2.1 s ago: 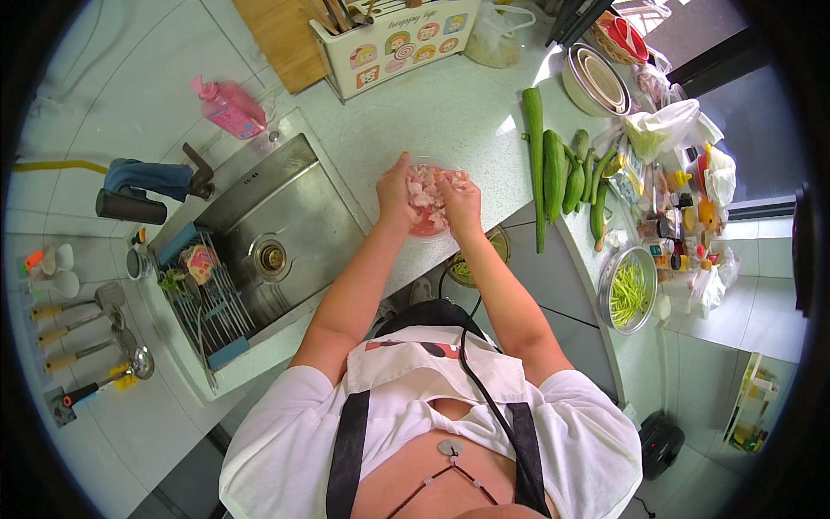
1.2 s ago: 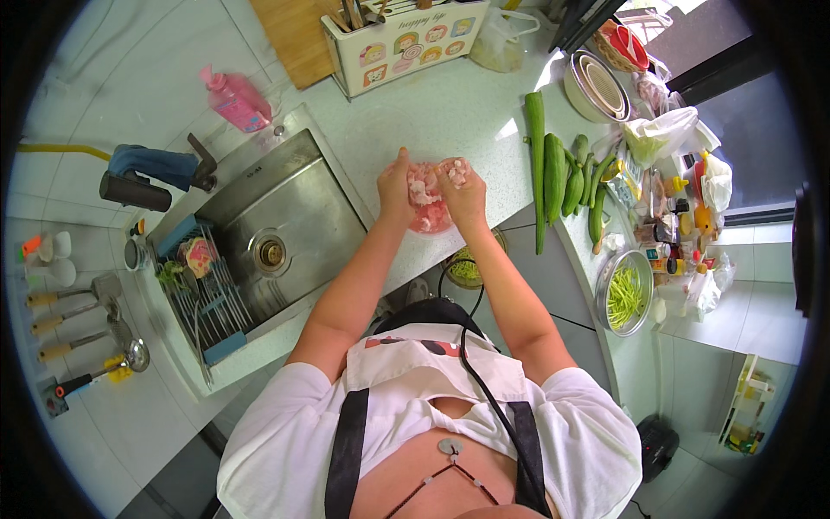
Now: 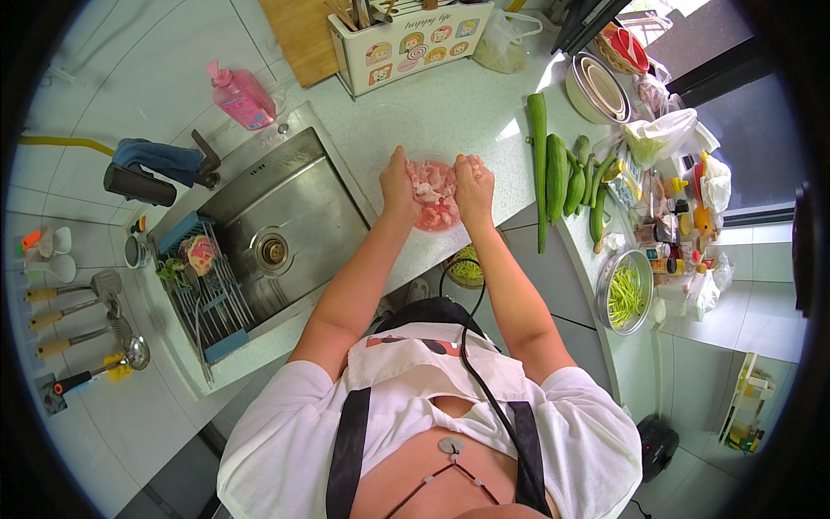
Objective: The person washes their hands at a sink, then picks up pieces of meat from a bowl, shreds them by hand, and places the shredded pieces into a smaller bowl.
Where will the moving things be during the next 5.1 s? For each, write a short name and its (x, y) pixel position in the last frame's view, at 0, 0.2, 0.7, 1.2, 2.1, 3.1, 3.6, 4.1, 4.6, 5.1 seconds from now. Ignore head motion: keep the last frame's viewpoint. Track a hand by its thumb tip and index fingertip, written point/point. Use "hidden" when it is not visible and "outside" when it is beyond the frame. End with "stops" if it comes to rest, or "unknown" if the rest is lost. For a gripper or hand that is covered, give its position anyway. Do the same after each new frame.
handful of sliced raw pork: (429, 184) (430, 184) (432, 179) (429, 176) (432, 168) (422, 175) (424, 173) (425, 169) (414, 180) (427, 185)
left hand: (401, 147)/(408, 162) (403, 148)/(408, 166) (406, 140)/(408, 165) (398, 132)/(400, 156) (411, 119)/(405, 148) (384, 141)/(390, 165) (387, 139)/(393, 161) (412, 150)/(430, 151) (413, 156)/(428, 162) (420, 156)/(431, 162)
right hand: (461, 158)/(459, 175) (461, 158)/(459, 175) (464, 154)/(462, 172) (468, 155)/(465, 173) (445, 173)/(432, 181) (441, 168)/(438, 165) (437, 167)/(436, 171) (422, 169)/(427, 157) (421, 196)/(415, 177) (467, 172)/(469, 169)

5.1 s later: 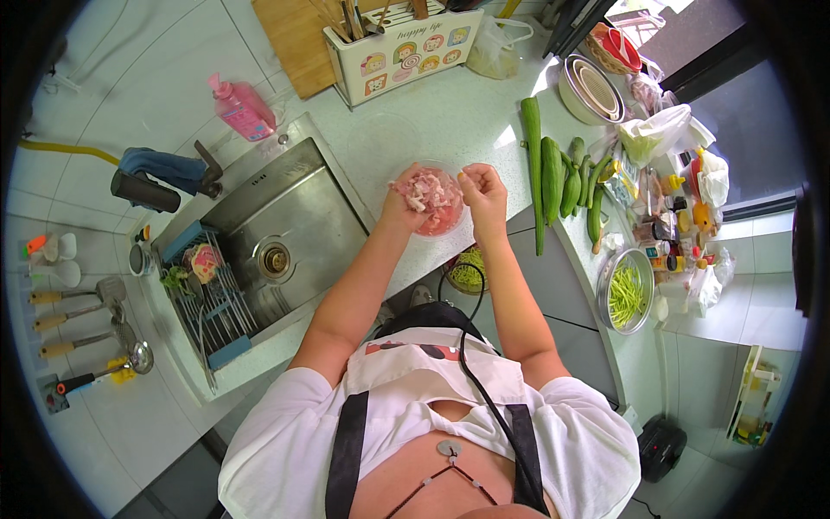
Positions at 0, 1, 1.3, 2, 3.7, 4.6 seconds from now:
handful of sliced raw pork: (423, 192) (395, 192) (347, 219) (226, 312) outside outside
grey dish rack drawer: hidden hidden hidden outside (401, 504) (393, 481)
left hand: (416, 164)/(426, 169) (388, 164)/(392, 172) (341, 186)/(348, 199) (223, 299)/(224, 307) outside (416, 518)/outside
right hand: (461, 177)/(463, 174) (507, 258)/(498, 248) (502, 319)/(499, 313) (462, 469)/(461, 467) outside (361, 511)/(365, 505)

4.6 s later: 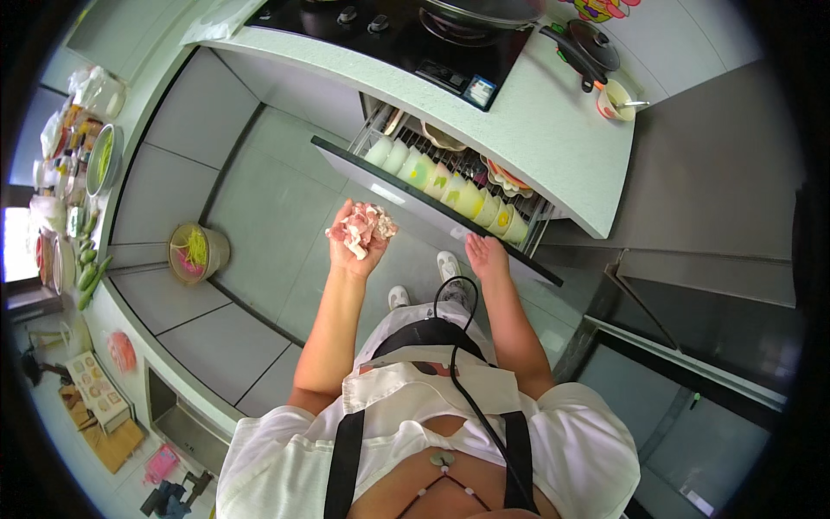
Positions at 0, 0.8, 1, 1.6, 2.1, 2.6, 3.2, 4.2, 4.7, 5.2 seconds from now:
handful of sliced raw pork: (363, 227) (326, 222) (321, 217) (321, 203) (365, 159) (464, 119) (394, 73) (138, 326) (118, 300) (110, 307)
small white bowl: hidden (367, 177) (371, 181) (376, 178) (401, 159) (462, 122) (394, 70) (134, 329) (115, 302) (109, 308)
grey dish rack drawer: (428, 209) (406, 230) (406, 230) (406, 230) (406, 230) (406, 230) (406, 230) hidden hidden hidden
left hand: (349, 200)/(353, 210) (305, 201)/(315, 216) (300, 199)/(309, 205) (300, 184)/(307, 190) (344, 130)/(360, 140) (455, 86)/(459, 83) (364, 61)/(370, 59) (135, 355)/(136, 347) (119, 327)/(120, 323) (119, 339)/(121, 336)
right hand: (488, 237)/(479, 234) (383, 176)/(379, 165) (374, 180)/(371, 170) (381, 178)/(379, 170) (424, 190)/(429, 181) (473, 158)/(476, 147) (420, 111)/(424, 98) (149, 321)/(142, 316) (123, 292)/(119, 289) (115, 298)/(113, 297)

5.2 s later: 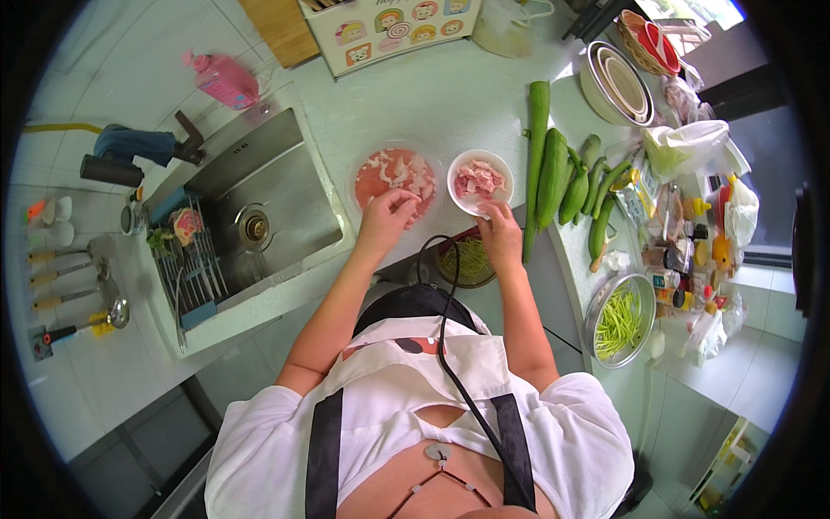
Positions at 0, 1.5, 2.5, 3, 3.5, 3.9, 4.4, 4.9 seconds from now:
small clump of pork scraps: (399, 170) (401, 171) (407, 173) (376, 194) (370, 192) (367, 194) (340, 203) (348, 197)
left hand: (413, 203)/(417, 202) (351, 198)/(358, 194) (354, 180)/(369, 178) (366, 161)/(383, 168) (363, 148)/(368, 178) (361, 150)/(366, 178) (330, 165)/(337, 191) (339, 165)/(362, 169)
right hand: (480, 218)/(484, 211) (406, 186)/(405, 155) (404, 171)/(405, 163) (420, 161)/(415, 160) (428, 172)/(426, 174) (420, 183)/(420, 178) (386, 195)/(383, 180) (386, 171)/(385, 162)

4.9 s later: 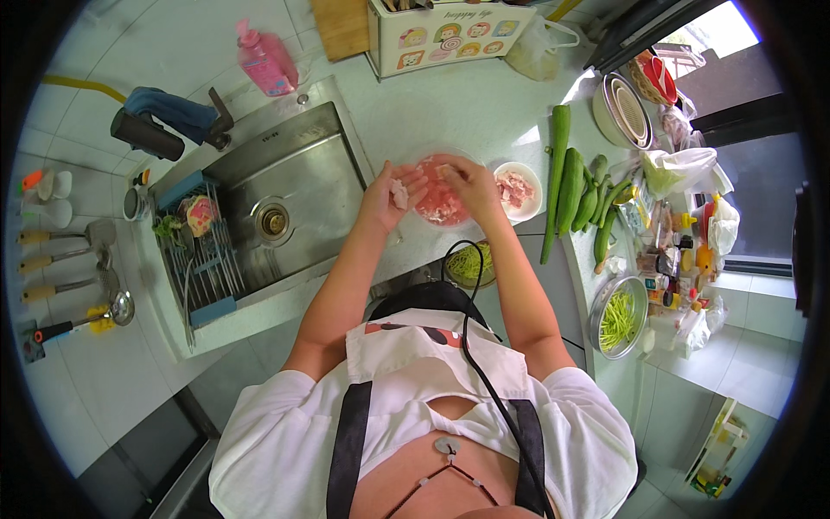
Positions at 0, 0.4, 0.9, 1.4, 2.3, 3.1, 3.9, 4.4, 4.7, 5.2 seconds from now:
small clump of pork scraps: (398, 193) (396, 194) (362, 195) (357, 203) (366, 204) (388, 206) (375, 209) (377, 212) stops
left hand: (389, 162)/(411, 168) (387, 158)/(394, 180) (344, 158)/(352, 184) (340, 168)/(348, 192) (353, 165)/(358, 192) (391, 175)/(401, 181) (377, 179)/(386, 183) (379, 181)/(387, 185) stops
right hand: (442, 173)/(439, 164) (465, 174)/(460, 165) (451, 208)/(448, 197) (440, 194)/(428, 187) (465, 175)/(458, 173) (461, 179)/(455, 170) (463, 192)/(464, 189) (445, 190)/(439, 181) (450, 191)/(442, 178) (458, 179)/(447, 177)

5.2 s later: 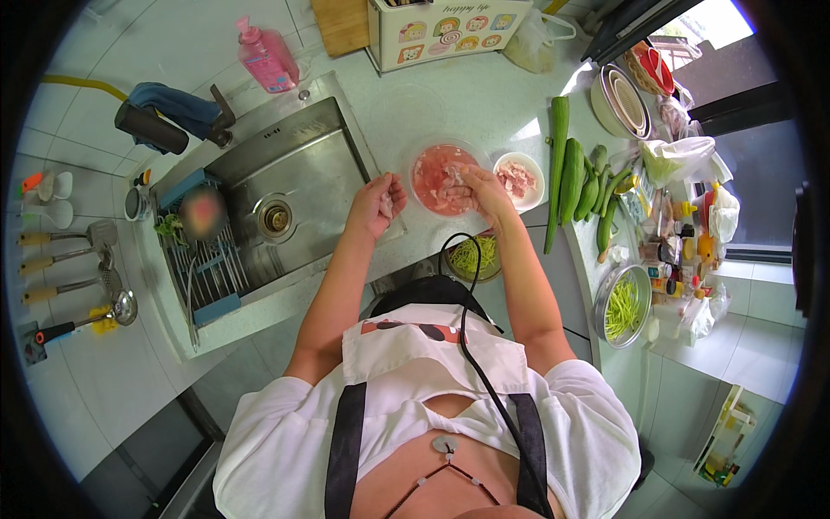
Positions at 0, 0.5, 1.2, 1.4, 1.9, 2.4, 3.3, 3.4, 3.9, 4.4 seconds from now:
small clump of pork scraps: (386, 204) (390, 201) (389, 204) (392, 204) (420, 202) (432, 195) (440, 190) (441, 190) (423, 189) (424, 188)
left hand: (387, 175)/(395, 178) (392, 172)/(400, 175) (392, 175)/(401, 178) (395, 177)/(403, 178) (433, 186)/(440, 185) (444, 192)/(448, 175) (447, 182)/(446, 190) (447, 181)/(447, 189) (427, 162)/(420, 183) (423, 155)/(422, 181)
right hand: (462, 169)/(450, 168) (459, 176)/(450, 162) (463, 179)/(464, 170) (466, 172)/(465, 166) (462, 169)/(461, 163) (455, 173)/(455, 169) (455, 171)/(452, 170) (457, 170)/(453, 168) (485, 159)/(480, 157) (467, 154)/(467, 165)

